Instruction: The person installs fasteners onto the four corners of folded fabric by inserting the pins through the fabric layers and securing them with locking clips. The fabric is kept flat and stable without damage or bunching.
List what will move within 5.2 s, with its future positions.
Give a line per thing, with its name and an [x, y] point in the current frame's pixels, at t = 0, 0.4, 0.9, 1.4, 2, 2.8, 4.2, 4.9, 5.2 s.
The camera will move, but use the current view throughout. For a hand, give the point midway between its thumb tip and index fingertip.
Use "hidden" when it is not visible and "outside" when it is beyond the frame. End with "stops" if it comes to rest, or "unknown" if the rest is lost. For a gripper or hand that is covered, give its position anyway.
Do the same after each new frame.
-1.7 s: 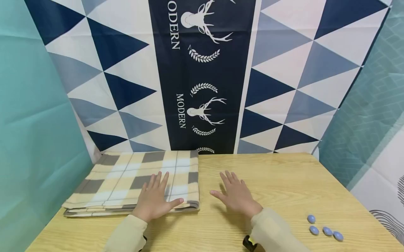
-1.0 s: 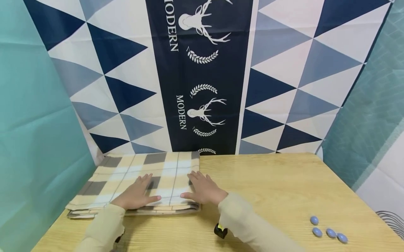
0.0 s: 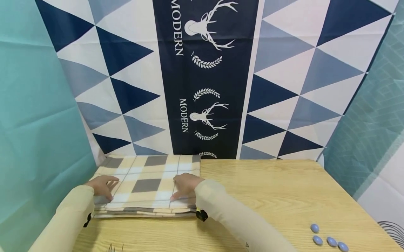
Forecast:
folded plaid fabric: [145, 184] [146, 183] [146, 182] [147, 181] [146, 182] [151, 182] [161, 183] [164, 186] [168, 185]
left hand: [122, 190] [125, 191] [126, 190] [126, 190] [126, 190] [130, 191] [142, 194] [145, 195] [149, 195]
right hand: [179, 190] [180, 190] [180, 189] [180, 188] [180, 188] [184, 188] [196, 189] [201, 192] [204, 192]

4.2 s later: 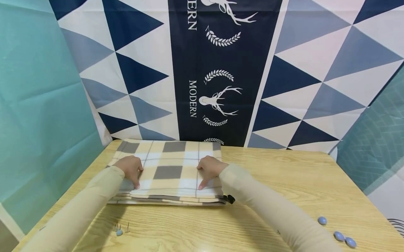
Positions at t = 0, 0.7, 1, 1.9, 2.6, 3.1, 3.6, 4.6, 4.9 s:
folded plaid fabric: [168, 171] [171, 173] [175, 173] [191, 174] [202, 176] [207, 176] [210, 176] stops
left hand: [147, 180] [151, 182] [154, 182] [170, 182] [180, 185] [185, 184] [187, 185] [190, 186] [191, 184]
right hand: [204, 178] [209, 181] [212, 181] [231, 184] [242, 185] [245, 187] [249, 187] [252, 186] [252, 185]

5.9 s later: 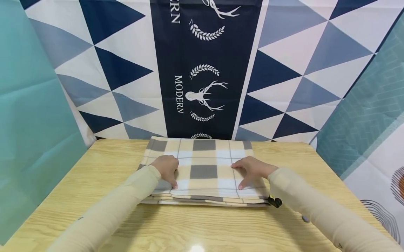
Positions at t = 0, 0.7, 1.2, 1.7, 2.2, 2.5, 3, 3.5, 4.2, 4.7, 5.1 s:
left hand: [181, 182] [183, 182] [184, 182] [179, 178] [164, 179] [151, 179] [143, 195] [136, 214] [124, 230] [126, 229] [133, 219]
right hand: [241, 177] [243, 176] [244, 176] [245, 176] [233, 179] [209, 178] [181, 181] [160, 194] [159, 194] [161, 193] [157, 190]

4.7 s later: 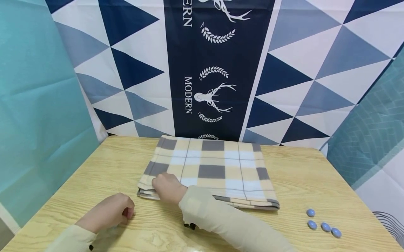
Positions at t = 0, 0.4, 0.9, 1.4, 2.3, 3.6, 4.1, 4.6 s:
thin metal fastener pin: hidden hidden [146, 197] [155, 168] [170, 156] hidden hidden hidden
left hand: [132, 222] [140, 213] [152, 198] [162, 171] [175, 158] [178, 155] [179, 157] [176, 156]
right hand: [167, 190] [163, 187] [166, 166] [182, 153] [185, 151] [181, 154] [178, 156] [175, 157]

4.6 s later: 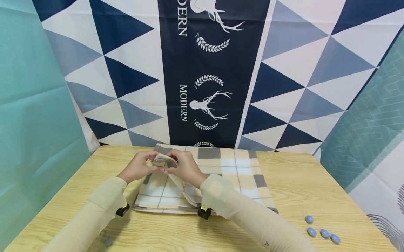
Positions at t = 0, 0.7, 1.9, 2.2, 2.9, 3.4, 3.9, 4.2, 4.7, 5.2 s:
round blue locking clip: [309, 219] [309, 219] [309, 219] [309, 219] [309, 219] [309, 219] [309, 219] [309, 219] [305, 217] [293, 206]
left hand: [172, 165] [170, 164] [165, 163] [165, 163] [163, 163] [165, 167] [164, 171] [163, 173] [163, 174] [162, 177]
right hand: [171, 166] [171, 164] [172, 163] [169, 164] [174, 166] [218, 177] [258, 193] [289, 210] [315, 215] [299, 206]

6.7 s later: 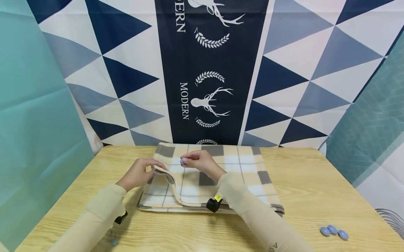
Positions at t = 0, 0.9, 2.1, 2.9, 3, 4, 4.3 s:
round blue locking clip: [182, 162] [173, 162] [173, 163] [172, 162] [172, 162] hidden hidden
left hand: [167, 170] [170, 169] [169, 168] [170, 166] [170, 165] [169, 160] [159, 162]
right hand: [188, 160] [179, 161] [179, 161] [177, 162] [177, 162] [180, 171] [192, 155]

